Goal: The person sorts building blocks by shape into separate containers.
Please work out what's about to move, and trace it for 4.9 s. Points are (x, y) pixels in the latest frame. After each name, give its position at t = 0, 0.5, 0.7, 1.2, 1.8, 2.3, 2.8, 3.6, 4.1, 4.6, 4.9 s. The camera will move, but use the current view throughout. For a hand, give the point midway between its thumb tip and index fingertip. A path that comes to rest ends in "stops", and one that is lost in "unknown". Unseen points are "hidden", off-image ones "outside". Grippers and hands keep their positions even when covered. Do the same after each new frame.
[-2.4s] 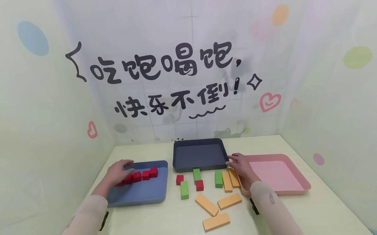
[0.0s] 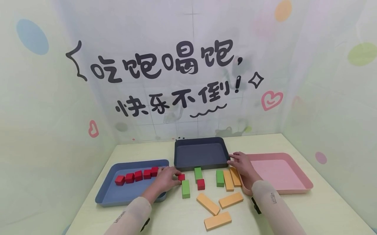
red cube: (181, 178) (180, 176) (177, 174) (162, 168) (153, 178) (155, 181) stops
left hand: (176, 178) (175, 176) (172, 172) (156, 167) (147, 176) (149, 180) (151, 179) (179, 172) (193, 182) (197, 186) (197, 186)

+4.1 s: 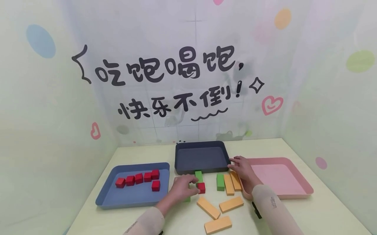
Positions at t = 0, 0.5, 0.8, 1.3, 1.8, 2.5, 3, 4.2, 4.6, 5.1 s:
red cube: (201, 188) (203, 189) (203, 190) (203, 190) (199, 183) (189, 174) (169, 168) (146, 187) (146, 188) hidden
left hand: (194, 185) (197, 189) (198, 189) (199, 188) (195, 181) (184, 173) (163, 167) (141, 185) (147, 175) (167, 162)

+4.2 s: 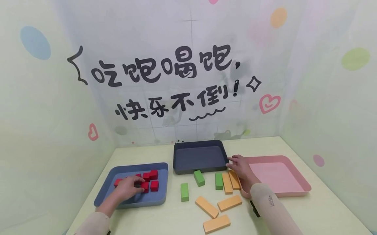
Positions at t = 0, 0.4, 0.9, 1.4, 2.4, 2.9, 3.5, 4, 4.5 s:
left hand: (139, 185) (145, 176) (165, 162) (167, 164) stops
right hand: (222, 161) (222, 161) (222, 161) (222, 161) (205, 163) (198, 170) (193, 180) (196, 179) (194, 172)

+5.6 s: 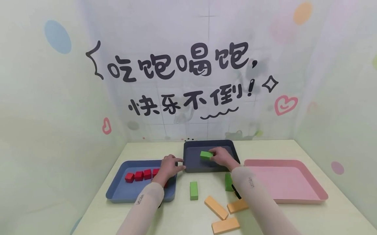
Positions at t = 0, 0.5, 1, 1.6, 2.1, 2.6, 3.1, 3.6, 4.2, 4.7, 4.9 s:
green rectangular block: (207, 156) (201, 159) stops
right hand: (204, 155) (198, 158) (200, 154) (211, 151) (219, 159) (221, 176) (222, 185) (220, 183) (218, 183) (218, 180) (218, 178)

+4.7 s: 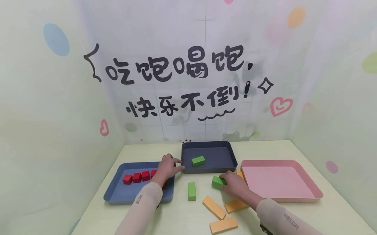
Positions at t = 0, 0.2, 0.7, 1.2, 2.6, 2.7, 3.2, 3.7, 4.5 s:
green rectangular block: (219, 183) (219, 181) (219, 169) (220, 161) (209, 163) stops
right hand: (216, 181) (216, 178) (216, 168) (217, 160) (207, 159) (208, 158) (205, 156) (196, 171) (186, 186)

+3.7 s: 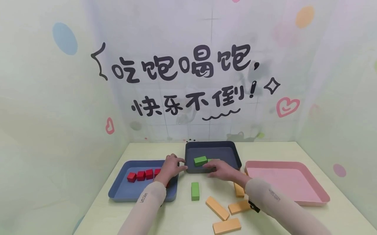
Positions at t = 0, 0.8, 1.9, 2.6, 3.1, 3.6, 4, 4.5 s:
green rectangular block: (195, 191) (195, 191) (202, 189) (212, 173) (222, 162) (230, 157) (230, 160) (228, 162)
right hand: (200, 170) (190, 185) (199, 187) (209, 171) (218, 160) (226, 156) (226, 158) (224, 160)

